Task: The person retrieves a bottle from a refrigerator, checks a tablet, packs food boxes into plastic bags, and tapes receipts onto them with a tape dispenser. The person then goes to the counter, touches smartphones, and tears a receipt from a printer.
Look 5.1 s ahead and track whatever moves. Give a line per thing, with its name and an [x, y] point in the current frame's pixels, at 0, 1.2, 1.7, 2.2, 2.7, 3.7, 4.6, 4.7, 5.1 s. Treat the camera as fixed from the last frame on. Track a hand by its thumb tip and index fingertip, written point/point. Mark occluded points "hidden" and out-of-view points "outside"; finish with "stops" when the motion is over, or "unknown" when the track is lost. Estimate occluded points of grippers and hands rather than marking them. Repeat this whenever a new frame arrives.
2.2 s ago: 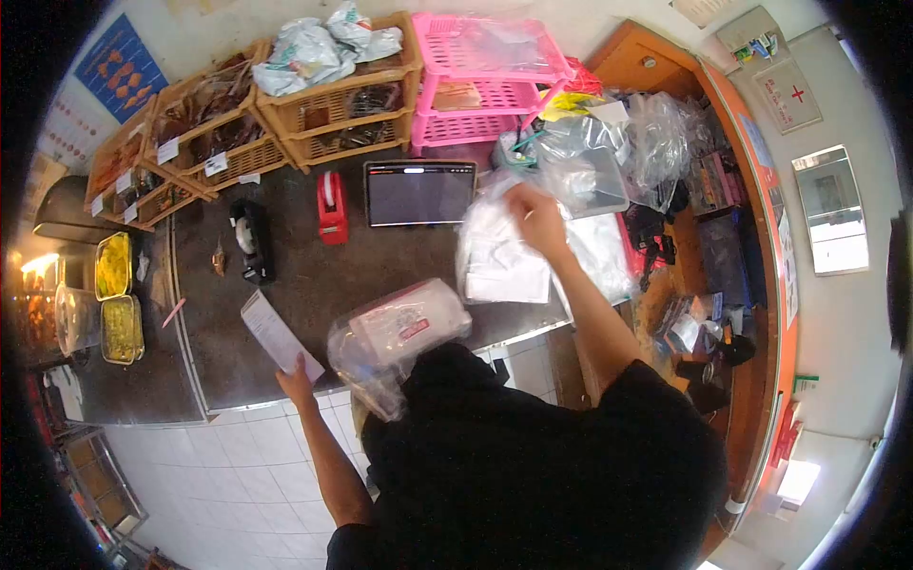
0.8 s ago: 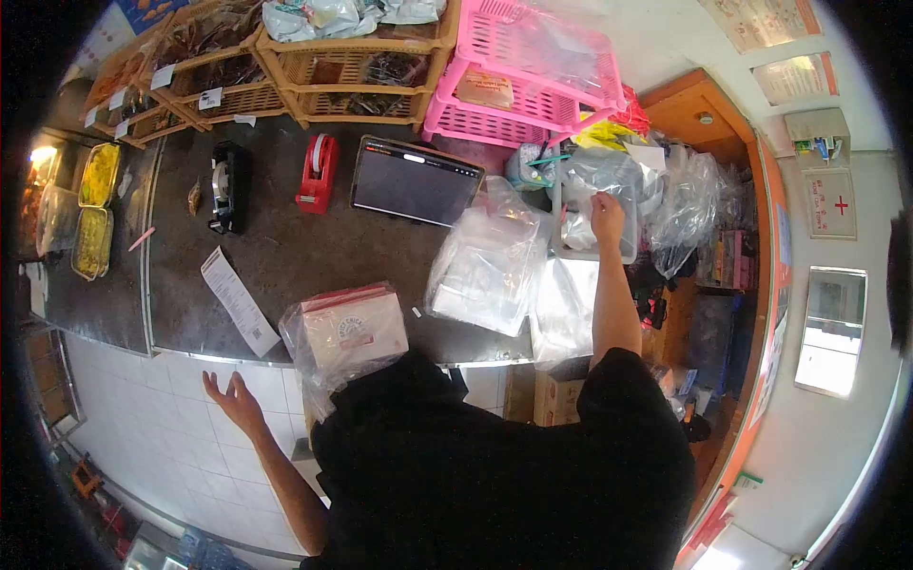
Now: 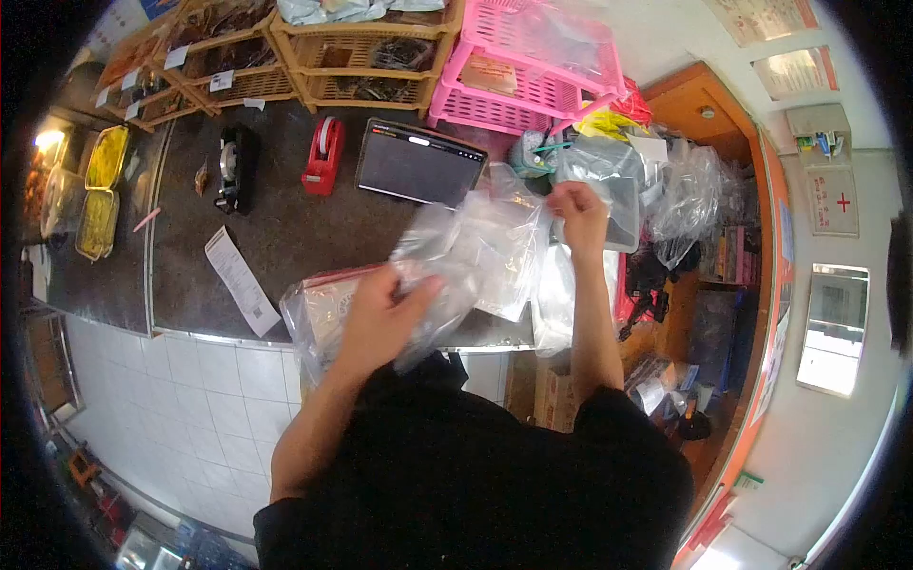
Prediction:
food box in clear plastic bag: [328, 311] [328, 311] [328, 311] [328, 311] [339, 314] [351, 308] [325, 280] [323, 283] [336, 280]
thin clear plastic sleeve: [439, 271] [384, 283] [308, 284] [334, 304] [325, 317] hidden hidden hidden hidden
left hand: [440, 291]/[436, 276] [376, 285]/[375, 276] [296, 312]/[301, 298] [320, 327]/[327, 316] [295, 368]/[277, 358] [239, 340]/[233, 333] [365, 303]/[353, 284] [366, 295]/[351, 279] [330, 316]/[321, 313]
right hand: [555, 193]/[553, 191] [549, 238]/[529, 229] [381, 271]/[373, 271] [429, 287]/[427, 221] [368, 332]/[341, 326] [280, 323]/[275, 313] [324, 356]/[320, 346] [318, 337]/[313, 332] [322, 317]/[307, 303]

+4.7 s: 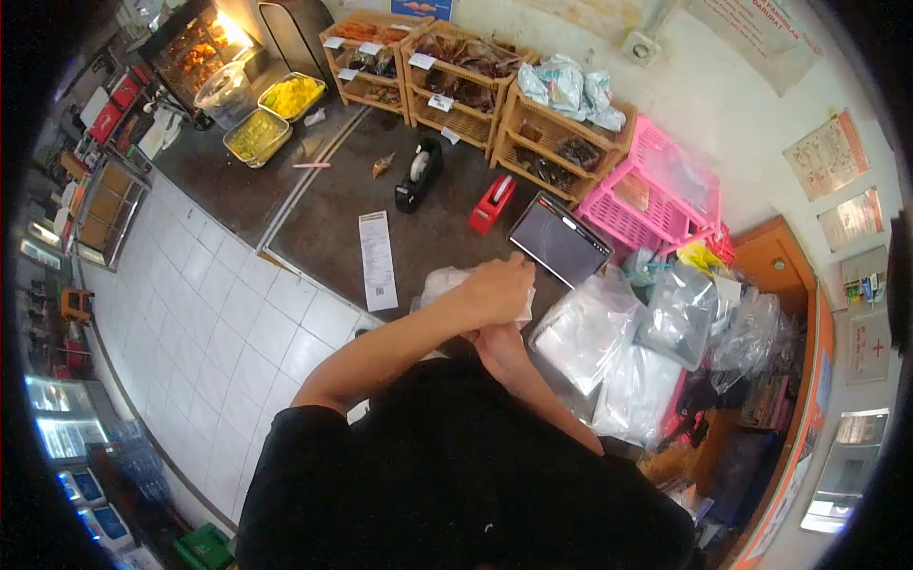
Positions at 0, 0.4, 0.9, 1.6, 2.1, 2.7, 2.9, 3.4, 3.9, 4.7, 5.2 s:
long white order receipt: [377, 261] [377, 261] [377, 261] [377, 261] [377, 261] [377, 261] [377, 261] [377, 261] [377, 261] [377, 261] [363, 234]
food box in clear plastic bag: [464, 289] [474, 293] [476, 308] [477, 298] [479, 294] [474, 293] [473, 293] [473, 295] [473, 296] [303, 227] [306, 215]
left hand: [529, 292]/[520, 278] [484, 301]/[474, 298] [471, 305]/[472, 289] [479, 279]/[471, 289] [456, 272]/[451, 279] [473, 291]/[468, 272] [471, 292]/[465, 277] [470, 297]/[467, 291] [440, 288]/[441, 279] [324, 213]/[316, 210] [291, 199]/[296, 181]
right hand: [476, 306]/[471, 303] [488, 293]/[482, 279] [474, 288]/[471, 296] [489, 300]/[490, 294] [512, 305]/[513, 308] [480, 280]/[486, 281] [477, 290]/[479, 295] [484, 289]/[481, 290] [534, 286]/[535, 281] [389, 262]/[407, 254] [357, 235]/[372, 231]

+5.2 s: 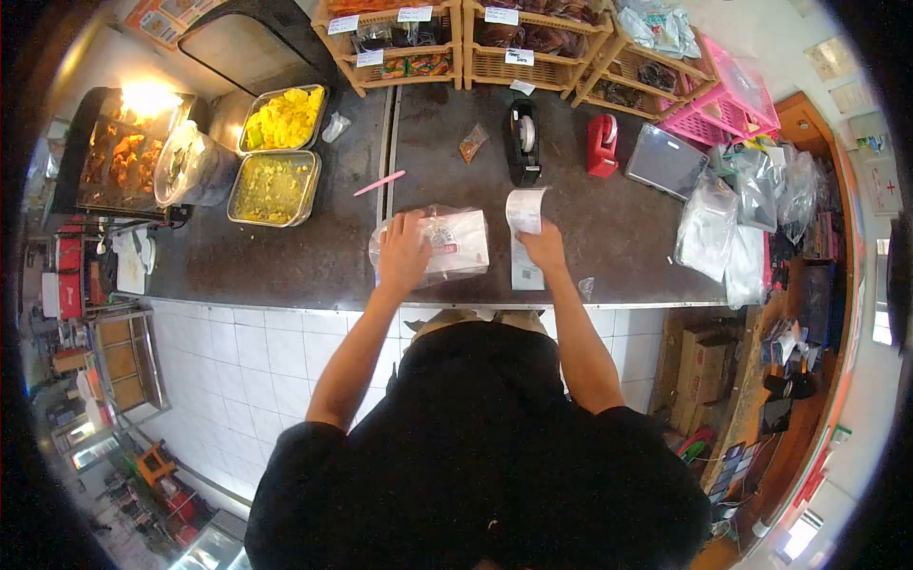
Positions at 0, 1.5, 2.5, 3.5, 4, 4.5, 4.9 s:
long white order receipt: [525, 235] [474, 258] [479, 254] [479, 254] [487, 262] [591, 331] [779, 348]
food box in clear plastic bag: [437, 245] [423, 249] [419, 252] [419, 252] [446, 253] [540, 320] [765, 348]
strip of clear tape: hidden hidden [529, 153] [502, 222] hidden hidden hidden
left hand: [424, 240]/[420, 217] [477, 290]/[488, 247] [521, 226]/[521, 218] [448, 186]/[446, 184] [429, 251]/[416, 248] [575, 291]/[546, 265] [779, 323]/[776, 316]
right hand: [516, 238]/[524, 226] [473, 221]/[471, 218] [528, 157]/[527, 160] [549, 244]/[542, 257] [526, 294]/[533, 299] [624, 443]/[619, 446] [674, 452]/[670, 452]

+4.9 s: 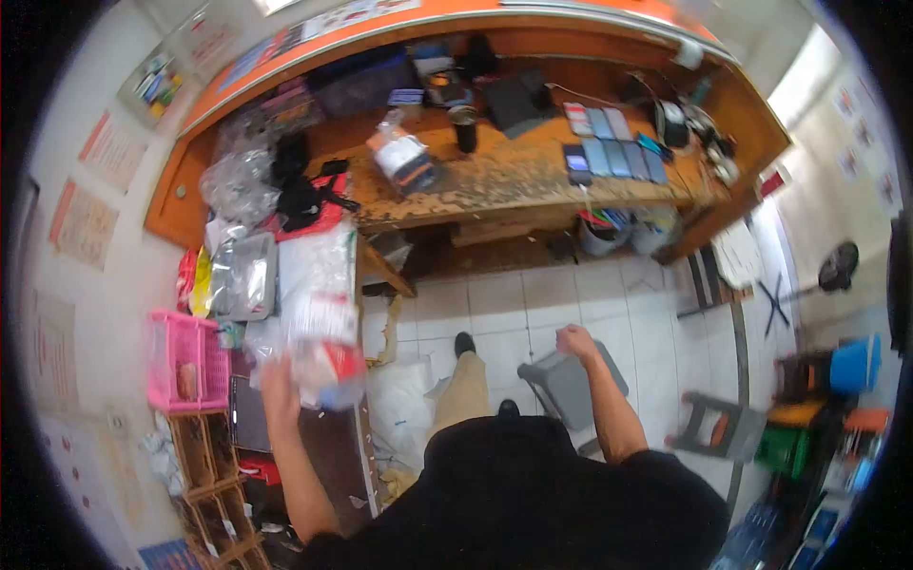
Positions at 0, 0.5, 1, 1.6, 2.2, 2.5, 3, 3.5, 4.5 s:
long white order receipt: [322, 318] [337, 142] hidden hidden hidden hidden hidden hidden hidden
food box in clear plastic bag: [325, 353] [357, 166] [369, 142] [369, 142] [369, 142] [369, 142] [369, 142] [369, 142] hidden
curled white printed receipt: hidden [670, 112] [670, 112] [670, 112] [667, 108] [663, 136] [679, 111] [713, 114] [756, 237]
left hand: [285, 357]/[285, 354] [327, 155]/[331, 156] [368, 181]/[353, 183] [490, 217]/[481, 220] [580, 241]/[566, 244] [606, 158]/[595, 154] [684, 147]/[683, 138] [679, 154]/[680, 141] [738, 247]/[740, 253]
right hand: [558, 330]/[557, 336] [596, 356]/[593, 361] [588, 178]/[591, 164] [637, 133]/[643, 125] [677, 104]/[676, 94] [674, 139]/[671, 130] [696, 115]/[695, 114] [720, 100]/[718, 102] [763, 236]/[764, 237]

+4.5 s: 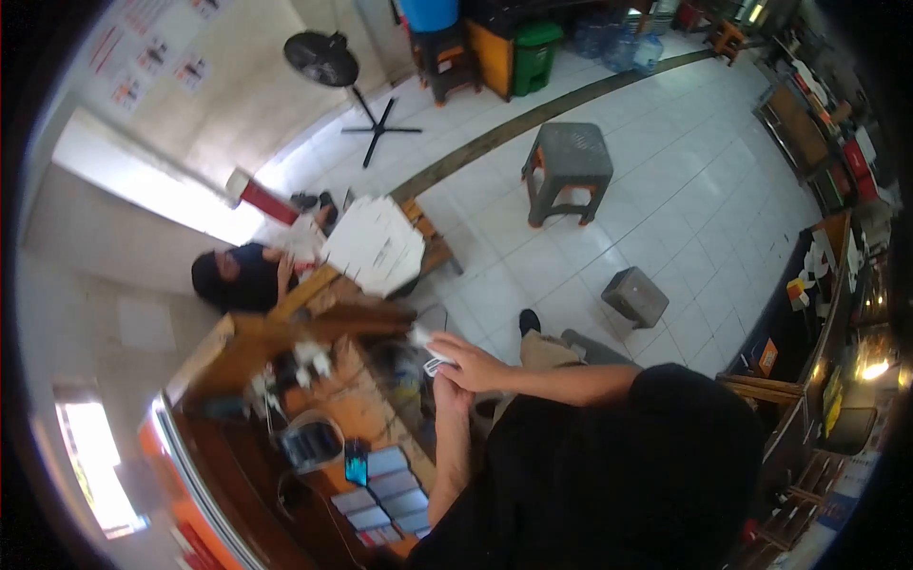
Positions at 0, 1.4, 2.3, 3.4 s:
left hand: [450, 360]/[454, 350] [499, 28]/[503, 35] [477, 18]/[476, 21] [615, 19]/[614, 22]
right hand: [442, 363]/[437, 353] [533, 21]/[534, 29] [588, 61]/[583, 70] [683, 33]/[682, 35]

